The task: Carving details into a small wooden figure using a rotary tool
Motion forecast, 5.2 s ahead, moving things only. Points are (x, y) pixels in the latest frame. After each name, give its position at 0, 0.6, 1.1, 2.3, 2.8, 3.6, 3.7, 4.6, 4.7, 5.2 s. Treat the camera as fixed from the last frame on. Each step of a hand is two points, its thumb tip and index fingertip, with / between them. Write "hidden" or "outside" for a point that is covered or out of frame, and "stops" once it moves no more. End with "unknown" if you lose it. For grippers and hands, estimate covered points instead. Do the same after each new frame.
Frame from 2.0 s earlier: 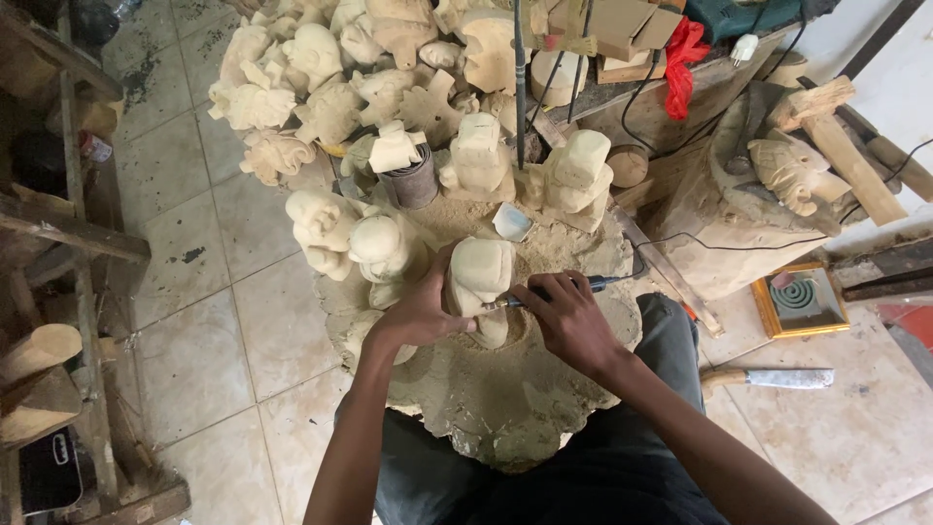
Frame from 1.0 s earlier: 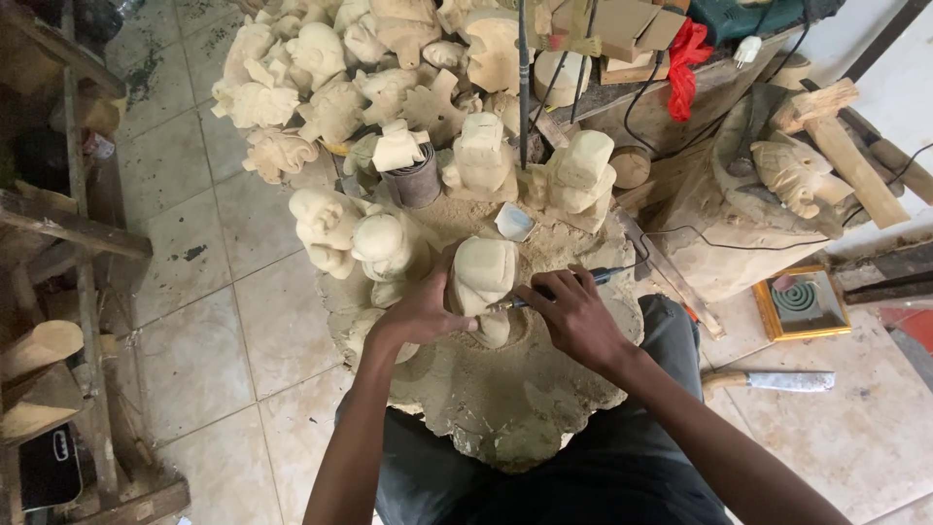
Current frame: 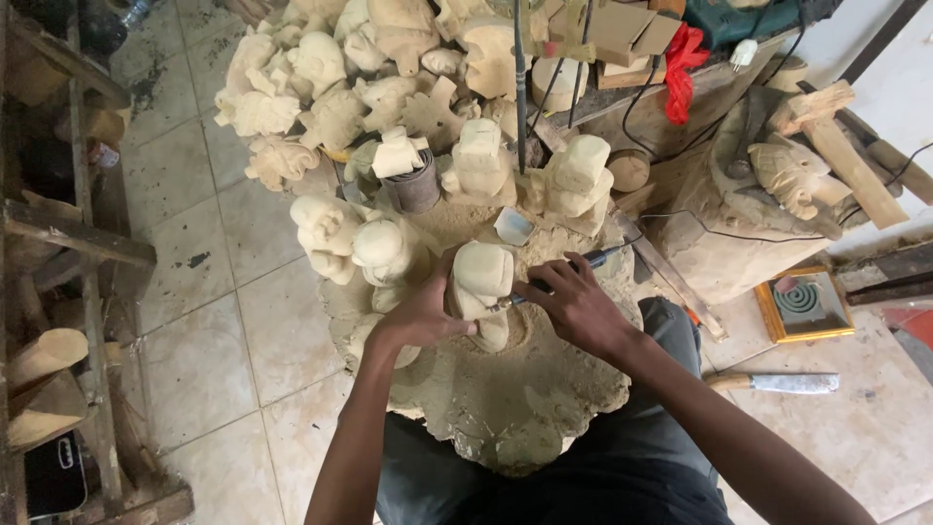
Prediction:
black corded rotary tool: (554, 280) (584, 318) (577, 314) (576, 299) stops
left hand: (484, 328)/(468, 239) (524, 313)/(463, 254) (535, 299)/(448, 242) (522, 309)/(461, 262) stops
right hand: (534, 297)/(521, 291) (551, 307)/(547, 288) (549, 302)/(548, 285) (541, 282)/(533, 268) stops

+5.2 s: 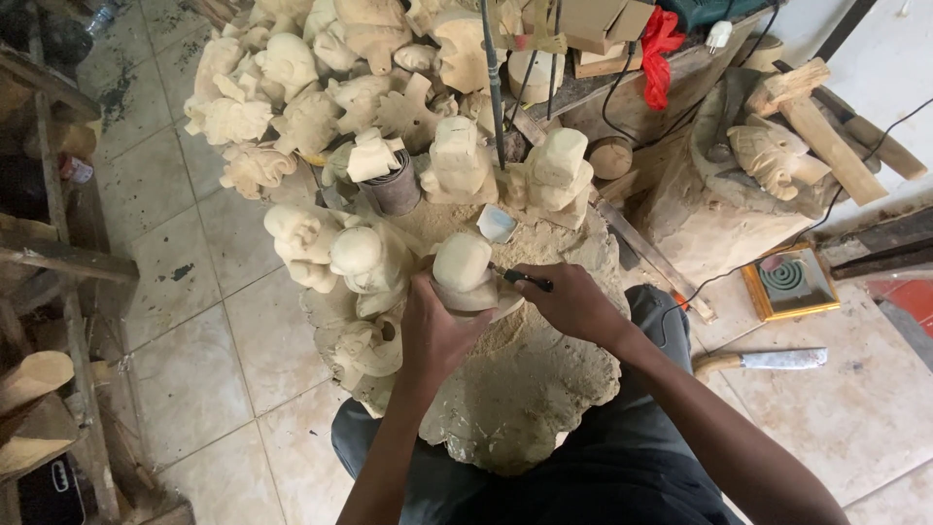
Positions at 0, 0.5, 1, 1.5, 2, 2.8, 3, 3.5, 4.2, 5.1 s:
black corded rotary tool: (563, 292) (562, 294) (562, 294) (563, 295) (562, 295) (561, 301) (563, 300) (558, 312) (551, 324) (555, 315)
right hand: (521, 283)/(515, 266) (523, 283)/(518, 267) (521, 284)/(517, 268) (523, 286)/(518, 270) (522, 288)/(518, 269) (520, 292)/(520, 273) (522, 294)/(522, 274) (518, 298)/(518, 275) (512, 303)/(515, 285) (517, 300)/(517, 283)

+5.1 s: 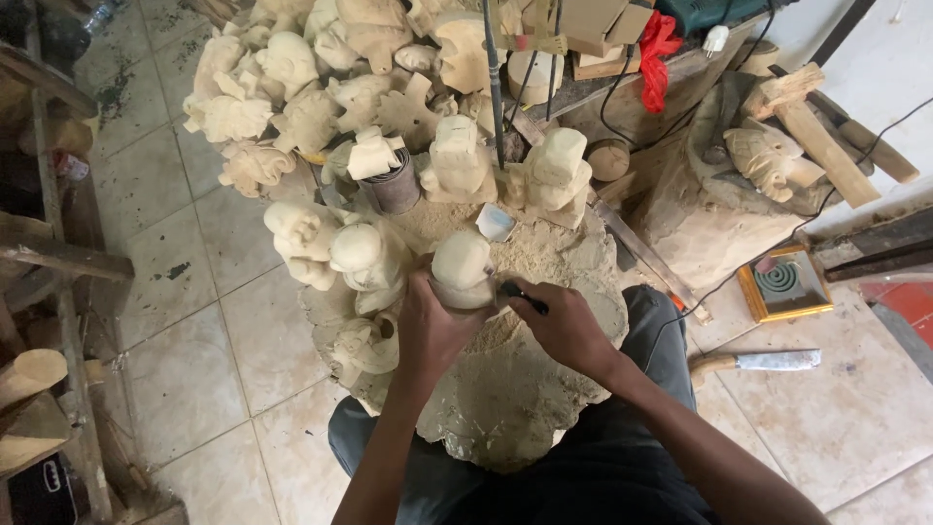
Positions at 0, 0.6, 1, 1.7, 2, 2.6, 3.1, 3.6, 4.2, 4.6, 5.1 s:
black corded rotary tool: (554, 314) (556, 316) (558, 315) (558, 314) (557, 311) (559, 311) (559, 312) (561, 293) (552, 280) (547, 290) (544, 294)
right hand: (516, 298)/(517, 282) (514, 301)/(513, 280) (516, 306)/(515, 283) (514, 303)/(514, 280) (516, 299)/(515, 276) (515, 298)/(516, 277) (515, 306)/(514, 284) (517, 299)/(506, 283) (506, 298)/(498, 285) (501, 302)/(492, 288) (498, 301)/(490, 291)

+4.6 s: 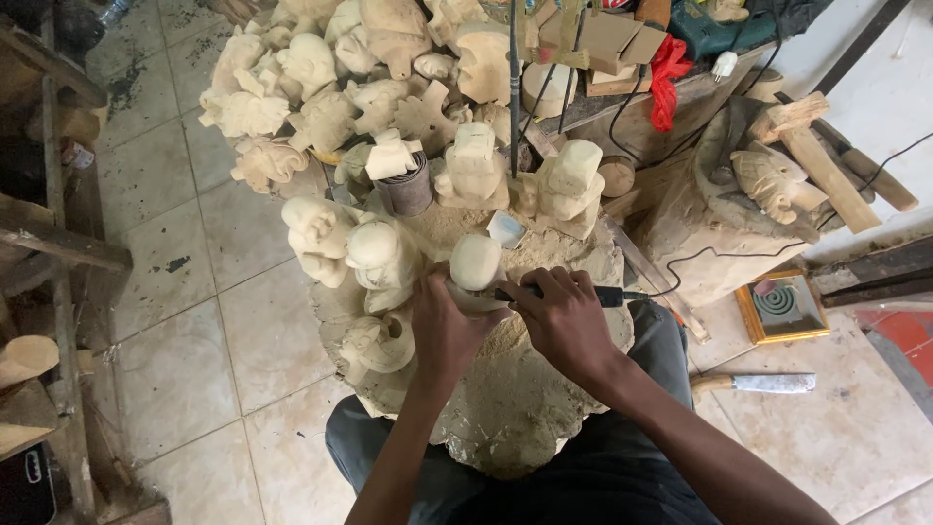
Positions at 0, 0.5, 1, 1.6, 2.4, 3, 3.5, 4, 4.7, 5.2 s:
black corded rotary tool: (560, 295) (556, 298) (559, 300) (561, 304) (562, 301) (588, 283) (571, 289) (559, 298) (568, 297) (575, 287)
left hand: (511, 309)/(448, 270) (507, 311)/(453, 279) (478, 313)/(446, 281) (482, 310)/(444, 286) (496, 309)/(450, 292) (480, 313)/(447, 290) (484, 315)/(452, 267) (481, 318)/(450, 269) (490, 316)/(450, 273) (492, 315)/(452, 275)
right hand: (514, 304)/(506, 290) (511, 303)/(503, 292) (512, 308)/(506, 291) (513, 311)/(509, 293) (514, 308)/(509, 293) (545, 292)/(539, 277) (527, 302)/(522, 287) (515, 309)/(507, 292) (523, 307)/(516, 291) (533, 299)/(525, 286)

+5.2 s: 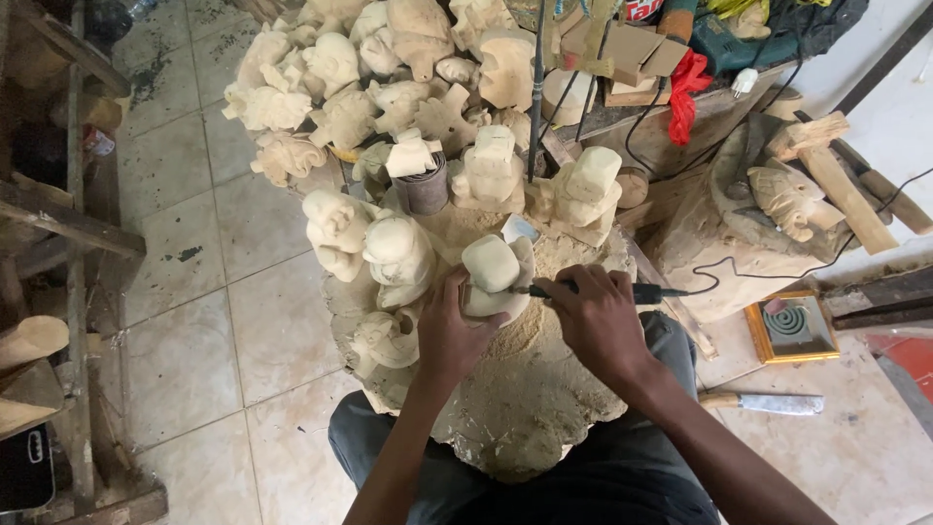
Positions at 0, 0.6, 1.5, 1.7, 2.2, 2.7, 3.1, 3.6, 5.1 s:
left hand: (508, 316)/(470, 274) (508, 316)/(471, 273) (515, 314)/(472, 281) (517, 314)/(474, 281) (522, 313)/(472, 293) (521, 313)/(472, 294) (522, 311)/(473, 293) (520, 314)/(471, 291) (527, 331)/(469, 258)

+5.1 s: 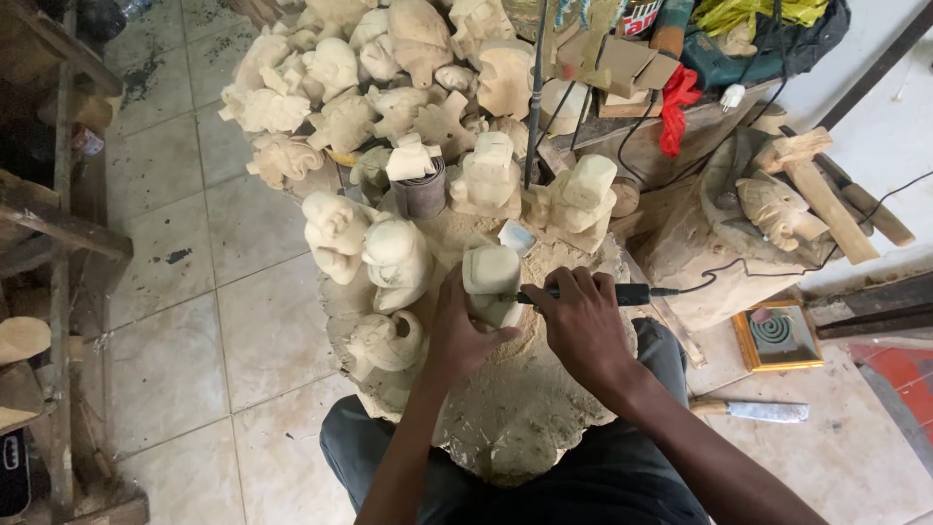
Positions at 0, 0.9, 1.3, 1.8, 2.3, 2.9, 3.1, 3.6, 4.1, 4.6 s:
black corded rotary tool: (582, 296) (580, 297) (577, 297) (577, 296) (598, 297) (581, 304) (582, 303) (577, 315) (570, 326) (568, 326)
left hand: (526, 334)/(468, 261) (516, 334)/(469, 262) (515, 331)/(469, 262) (514, 331)/(469, 261) (518, 326)/(459, 269) (511, 321)/(455, 273) (513, 323)/(453, 272) (505, 331)/(451, 270) stops
right hand: (539, 309)/(531, 296) (539, 311)/(530, 298) (535, 312)/(526, 299) (536, 310)/(526, 301) (554, 310)/(547, 294) (536, 308)/(533, 295) (536, 308)/(533, 293) (535, 322)/(526, 308) (529, 332)/(522, 318) (527, 331)/(520, 317)

